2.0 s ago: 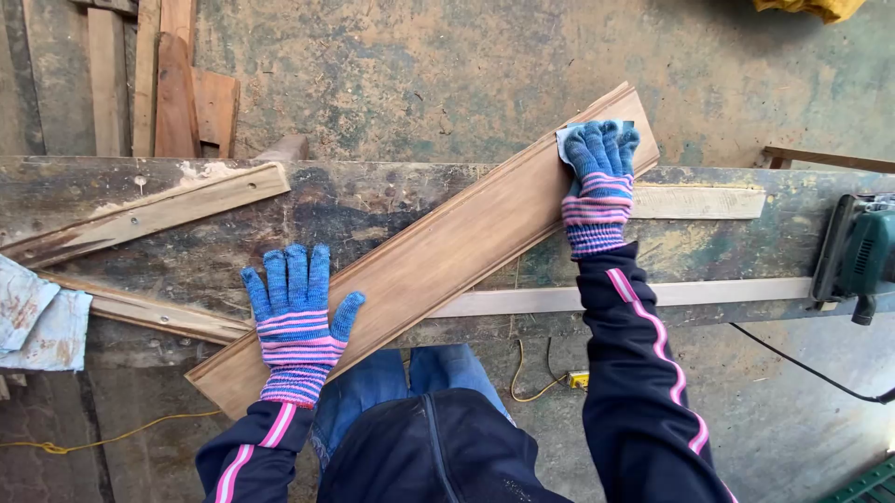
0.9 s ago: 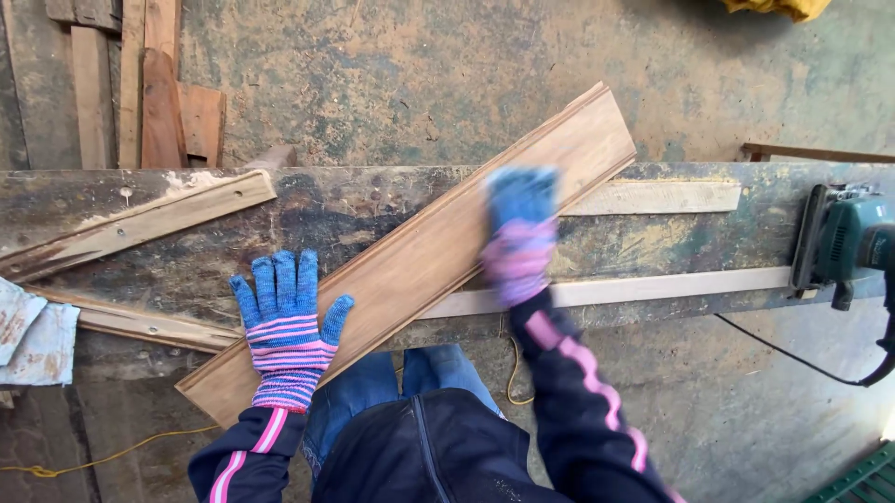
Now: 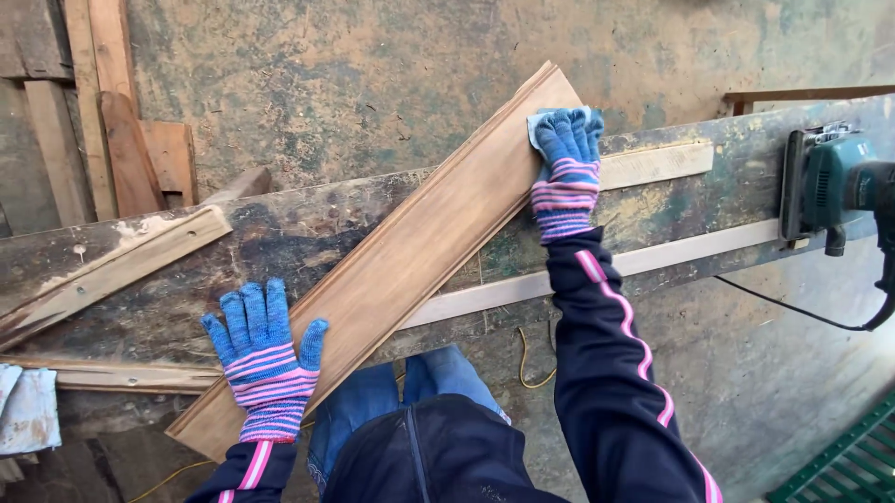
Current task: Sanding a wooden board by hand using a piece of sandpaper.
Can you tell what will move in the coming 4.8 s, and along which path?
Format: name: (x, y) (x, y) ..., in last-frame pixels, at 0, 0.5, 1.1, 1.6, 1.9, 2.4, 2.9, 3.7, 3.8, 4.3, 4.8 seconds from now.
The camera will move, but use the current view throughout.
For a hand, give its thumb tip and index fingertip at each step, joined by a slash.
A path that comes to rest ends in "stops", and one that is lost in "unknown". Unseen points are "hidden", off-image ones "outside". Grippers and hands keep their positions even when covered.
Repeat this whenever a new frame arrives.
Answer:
folded pale blue sandpaper piece: (559, 130) (567, 159) (383, 310) (392, 276) (494, 193) (425, 223) (308, 354) (385, 335) (407, 332) (349, 381) (290, 415)
wide wooden board with grooved edges: (397, 261) (403, 258) (405, 259) (404, 274) (391, 293) (363, 316) (364, 315) (321, 398) (308, 406) (283, 431) (324, 402)
left hand: (323, 322)/(272, 283) (324, 321)/(276, 281) (323, 321)/(277, 282) (307, 324)/(262, 292) (266, 383)/(203, 352) (267, 385)/(205, 354) (262, 380)/(207, 351) (218, 416)/(140, 413) (186, 432)/(111, 443) (159, 452)/(86, 460) (215, 409)/(135, 407)
right hand: (521, 170)/(510, 146) (495, 225)/(489, 205) (403, 307)/(391, 281) (385, 302)/(375, 279) (492, 222)/(461, 188) (434, 261)/(403, 223) (321, 381)/(284, 379) (399, 362)/(383, 352) (398, 358)/(386, 345) (364, 374)/(337, 356) (286, 396)/(272, 406)

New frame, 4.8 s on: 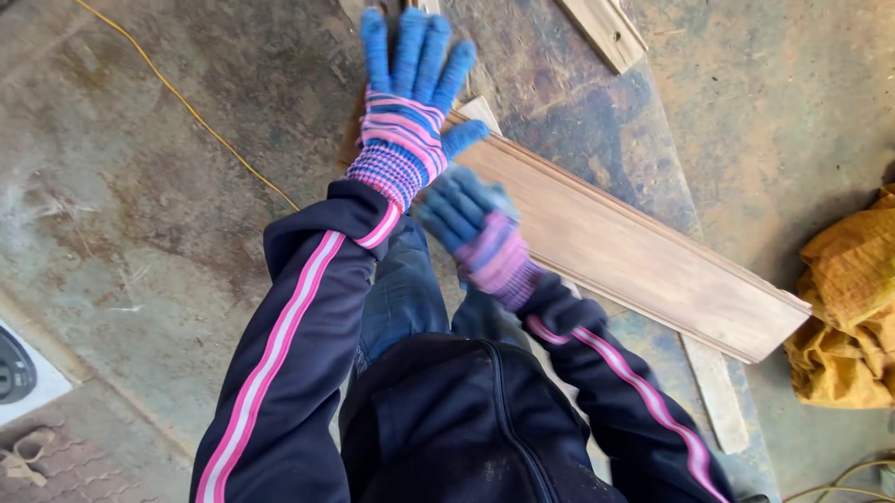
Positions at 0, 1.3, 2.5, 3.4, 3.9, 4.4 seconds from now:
folded pale blue sandpaper piece: (464, 198) (654, 269) (658, 285) (655, 256) (626, 240) (663, 255)
wide wooden board with grooved edges: (576, 235) (625, 230) (622, 228) (617, 223) stops
left hand: (478, 128)/(460, 44) (605, 197)/(644, 142) (602, 191)/(635, 141) (594, 188)/(627, 137) (596, 183)/(628, 137) (598, 176)/(631, 130)
right hand: (496, 187)/(459, 175) (627, 281)/(649, 256) (632, 288)/(650, 272) (612, 270)/(651, 241) (595, 260)/(626, 231) (619, 262)/(663, 238)

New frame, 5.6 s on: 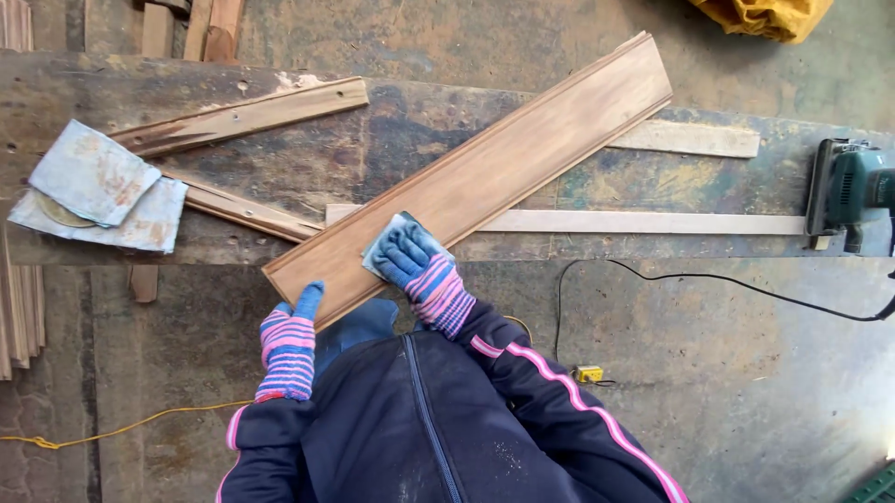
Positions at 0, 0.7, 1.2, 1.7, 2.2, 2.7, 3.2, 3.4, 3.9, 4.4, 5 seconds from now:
folded pale blue sandpaper piece: (399, 245) (531, 153) (584, 133) (440, 172) (361, 242) (475, 159) (468, 143) (357, 261) (384, 269) (370, 269) (442, 206)
wide wooden board with grooved edges: (478, 179) (464, 186) (467, 188) (478, 179) (483, 182) (450, 210) (460, 190) (453, 190) (457, 181) (464, 175) (453, 161)
left hand: (320, 286)/(305, 310) (304, 288)/(296, 308) (308, 289)/(297, 311) (317, 286)/(307, 306) (322, 297)/(319, 311) (311, 315)/(311, 315) (333, 314)/(324, 327) (322, 314)/(318, 334) (325, 308)/(314, 337) (330, 309)/(321, 335) (316, 289)/(225, 272)
right hand: (416, 258)/(398, 236) (543, 188)/(516, 159) (579, 159)/(568, 130) (456, 195)/(429, 176) (371, 257)/(351, 236) (471, 191)/(453, 155) (412, 247)/(380, 209) (367, 305)/(338, 268) (405, 292)/(372, 267) (388, 304)/(352, 289) (455, 239)/(425, 221)

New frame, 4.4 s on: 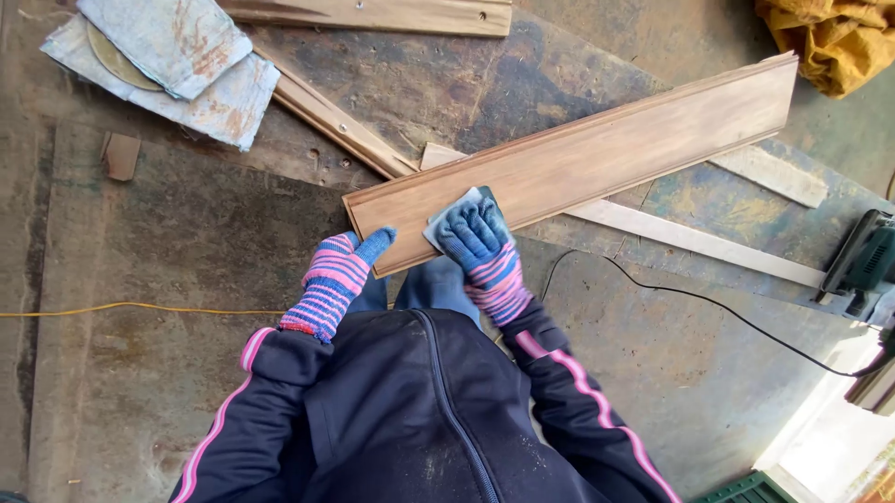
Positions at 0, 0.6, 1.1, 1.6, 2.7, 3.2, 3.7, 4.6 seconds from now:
folded pale blue sandpaper piece: (461, 219) (548, 184) (565, 176) (695, 153) (728, 155) (671, 158) (670, 162) (688, 159)
wide wooden board with grooved edges: (580, 162) (601, 152) (622, 155) (618, 163) (607, 169) (603, 171) (604, 169) (601, 163)
left hand: (391, 238)/(363, 257) (412, 221)/(333, 169) (539, 157)/(551, 97) (558, 161)/(566, 108) (549, 164)/(553, 114) (548, 163)/(553, 112) stops
right hand: (464, 259)/(439, 233) (544, 219)/(529, 192) (541, 203)/(559, 167) (682, 175)/(694, 156) (732, 185)/(729, 183) (674, 164)/(677, 151) (652, 172)/(675, 150) (667, 143)/(707, 146)

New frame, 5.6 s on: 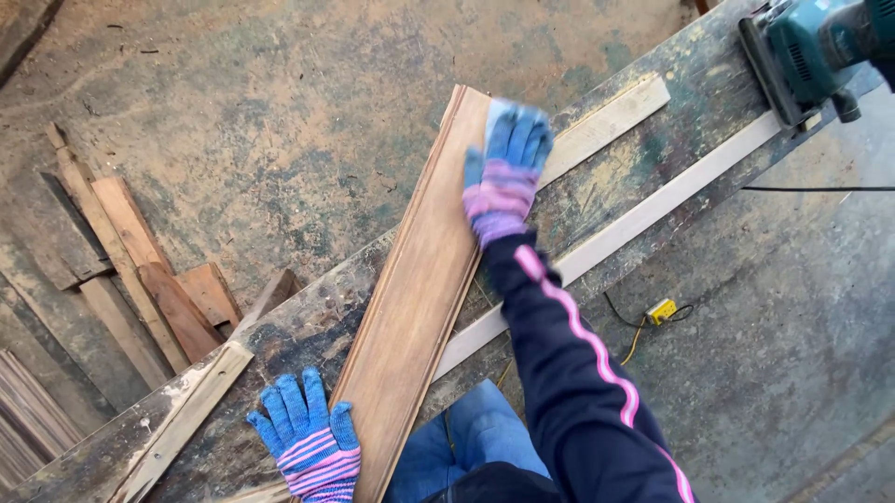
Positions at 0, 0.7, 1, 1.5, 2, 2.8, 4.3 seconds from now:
folded pale blue sandpaper piece: (515, 126) (465, 237) (470, 213) (421, 267) (446, 226) (435, 286) (390, 437)
wide wooden board with grooved edges: (418, 296) (413, 303) (411, 303) (407, 325) (408, 303) (407, 316) (414, 333)
left hand: (347, 405)/(309, 373) (349, 405)/(309, 371) (346, 403)/(305, 370) (346, 407)/(305, 372) (346, 404)/(305, 371) (345, 412)/(303, 383) (343, 433)/(318, 405)
right hand: (466, 151)/(511, 113) (425, 266)/(460, 221) (424, 243)/(463, 200) (398, 308)/(408, 256) (412, 261)/(434, 212) (398, 313)/(430, 276) (354, 451)/(384, 421)

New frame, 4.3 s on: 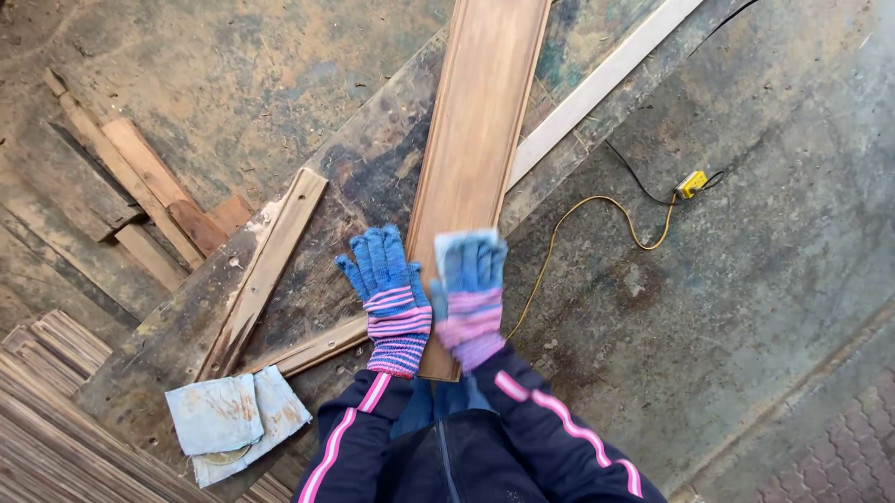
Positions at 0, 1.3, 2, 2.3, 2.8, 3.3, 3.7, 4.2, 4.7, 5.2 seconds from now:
folded pale blue sandpaper piece: (467, 253) (489, 189) (497, 150) (477, 256) (488, 235) outside (515, 118) (493, 77) (522, 132) (430, 375)
wide wooden board with grooved edges: (473, 140) (476, 147) (474, 143) (481, 146) (486, 131) (497, 117) (499, 108) (480, 109) (483, 126) (453, 231)
left hand: (419, 266)/(390, 230) (422, 268)/(394, 232) (422, 265)/(395, 232) (425, 266)/(400, 231) (428, 264)/(406, 230) (437, 259)/(410, 225) (438, 254)/(411, 221) (428, 243)/(394, 211) (443, 338)/(365, 336) (446, 386)/(372, 393)
right hand: (433, 278)/(459, 233) (453, 224)/(476, 180) (458, 190)/(486, 146) (448, 283)/(466, 243) (456, 264)/(476, 223) (512, 13)/outside (509, 151)/(511, 104) (492, 132)/(480, 85) (515, 184)/(502, 151) (465, 391)/(429, 392)

